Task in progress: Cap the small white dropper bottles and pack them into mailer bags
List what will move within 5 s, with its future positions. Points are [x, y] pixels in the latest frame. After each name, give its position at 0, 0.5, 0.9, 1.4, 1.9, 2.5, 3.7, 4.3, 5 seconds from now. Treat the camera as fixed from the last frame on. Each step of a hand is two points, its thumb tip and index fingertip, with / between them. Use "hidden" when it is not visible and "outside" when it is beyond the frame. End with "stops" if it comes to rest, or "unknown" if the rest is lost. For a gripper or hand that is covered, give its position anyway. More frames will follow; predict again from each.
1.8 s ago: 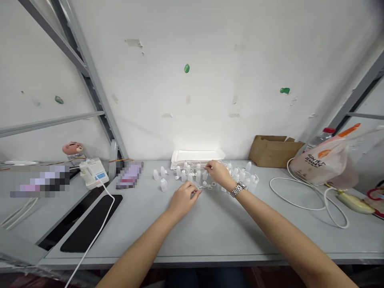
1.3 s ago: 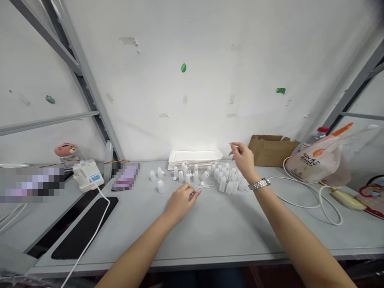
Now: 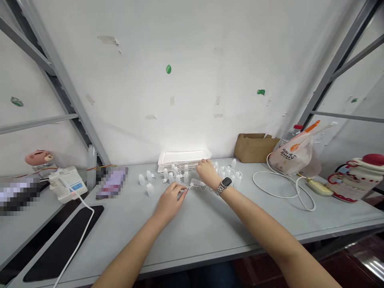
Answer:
small white dropper bottle: [197, 182] [197, 182] [197, 182] [197, 182] [197, 182] [182, 184] [176, 181] [179, 184] [185, 186]
left hand: [185, 190]/[187, 191] [185, 191]/[187, 189] [185, 191]/[187, 189] [185, 191]/[187, 190] [184, 189]/[187, 184] [182, 187]/[182, 182] [183, 181]/[182, 183] [186, 183]/[186, 186] [190, 187]/[189, 194]
right hand: [200, 170]/[198, 172] [208, 175]/[208, 177] [206, 184]/[204, 186] [205, 183]/[203, 184] [207, 171]/[205, 170] [190, 182]/[188, 183] [197, 177]/[196, 177] [195, 178]/[193, 172] [190, 180]/[188, 179]

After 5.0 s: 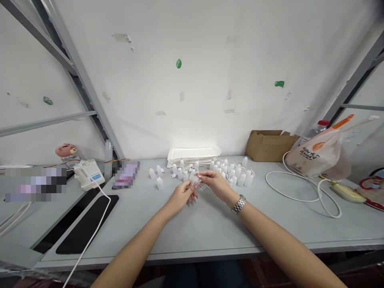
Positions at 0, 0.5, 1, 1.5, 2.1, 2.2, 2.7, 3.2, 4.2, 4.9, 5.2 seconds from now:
small white dropper bottle: [193, 182] [194, 183] [193, 185] [192, 182] [186, 176] [186, 175] [187, 175] [190, 178] [194, 181] [196, 183] [194, 184]
left hand: [198, 183]/[198, 190] [198, 182]/[198, 187] [195, 186]/[196, 185] [196, 183]/[194, 180] [190, 178]/[189, 171] [189, 177]/[188, 171] [191, 177]/[189, 172] [194, 180]/[193, 176] [197, 181]/[198, 177] [197, 181]/[198, 186] [196, 184]/[196, 184]
right hand: [199, 176]/[196, 175] [199, 176]/[195, 174] [195, 180]/[194, 181] [199, 176]/[193, 175] [207, 176]/[203, 176] [206, 180]/[202, 180] [205, 182]/[203, 183] [203, 170]/[200, 168] [200, 175]/[196, 170] [201, 177]/[198, 176] [198, 178]/[202, 180]

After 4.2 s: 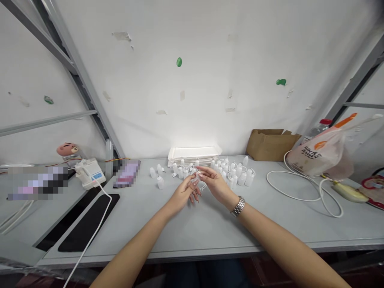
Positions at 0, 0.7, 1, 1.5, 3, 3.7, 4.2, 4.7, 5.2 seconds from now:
left hand: [198, 181]/[199, 176] [197, 180]/[199, 186] [197, 184]/[197, 183] [195, 185]/[194, 182] [193, 183]/[193, 179] [193, 183]/[193, 178] [190, 180]/[191, 173] stops
right hand: [200, 175]/[197, 169] [201, 177]/[198, 175] [199, 178]/[203, 179] [199, 179]/[201, 182] [198, 182]/[194, 175] [205, 169]/[202, 176] [208, 169]/[208, 171] [206, 170]/[204, 172] [205, 170]/[204, 174]

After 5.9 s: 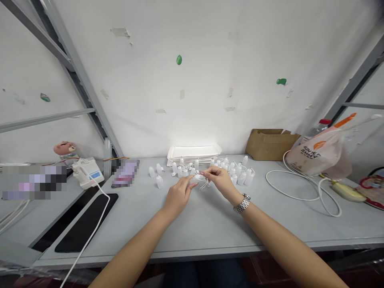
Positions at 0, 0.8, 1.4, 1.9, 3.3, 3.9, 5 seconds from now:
small white dropper bottle: hidden hidden [180, 173] [180, 173] [184, 177] [185, 178] [190, 180]
left hand: [192, 184]/[195, 177] [195, 183]/[195, 176] [193, 184]/[194, 176] [193, 184]/[194, 177] [188, 178]/[187, 171] [189, 180]/[188, 174] [196, 180]/[196, 176]
right hand: [202, 171]/[203, 177] [202, 169]/[204, 174] [207, 156]/[206, 160] [225, 146]/[225, 147] [209, 185]/[204, 180] [200, 178]/[202, 180] [203, 169]/[204, 171]

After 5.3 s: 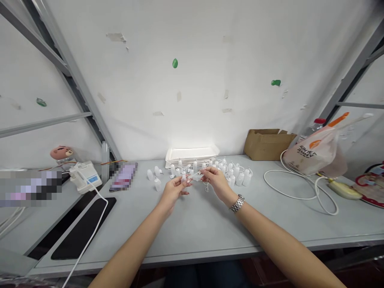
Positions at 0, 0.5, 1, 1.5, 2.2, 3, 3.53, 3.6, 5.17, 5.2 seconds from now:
small white dropper bottle: [184, 179] [187, 180] [189, 178] [189, 178] [190, 179] [189, 179] [173, 172] [170, 170] stops
left hand: [190, 180]/[190, 176] [192, 183]/[191, 175] [193, 184]/[189, 173] [193, 184]/[189, 172] [195, 188]/[191, 172] [193, 187]/[188, 171] [179, 173]/[174, 169] [176, 171]/[171, 168] stops
right hand: [201, 170]/[202, 172] [194, 180]/[193, 181] [196, 175]/[197, 179] [194, 178]/[194, 182] [193, 182]/[191, 182] [191, 181]/[190, 181] [210, 162]/[204, 164] [210, 162]/[205, 163] [202, 170]/[200, 171] [202, 169]/[200, 171]

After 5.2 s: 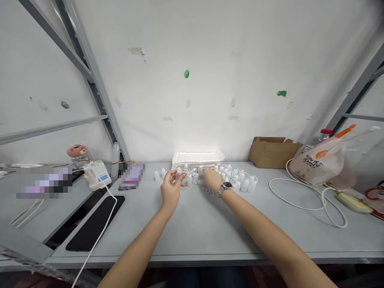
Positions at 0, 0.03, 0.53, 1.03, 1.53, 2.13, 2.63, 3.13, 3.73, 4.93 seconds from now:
small white dropper bottle: [178, 173] [178, 173] [178, 173] [178, 173] [179, 174] [196, 186] [198, 186] [197, 185] [195, 184] [193, 180]
left hand: [183, 174]/[179, 172] [184, 174]/[179, 172] [183, 174]/[179, 172] [184, 174]/[179, 171] [185, 174]/[180, 172] [202, 191]/[197, 186] [201, 192]/[198, 187] [200, 190]/[197, 184] [197, 191]/[196, 180] [192, 183]/[191, 177]
right hand: [208, 174]/[205, 175] [208, 174]/[205, 175] [210, 175]/[206, 176] [208, 177]/[205, 178] [210, 176]/[204, 177] [205, 174]/[203, 171] [201, 180]/[199, 177] [199, 183]/[198, 182] [199, 182]/[201, 187] [199, 184]/[195, 176]

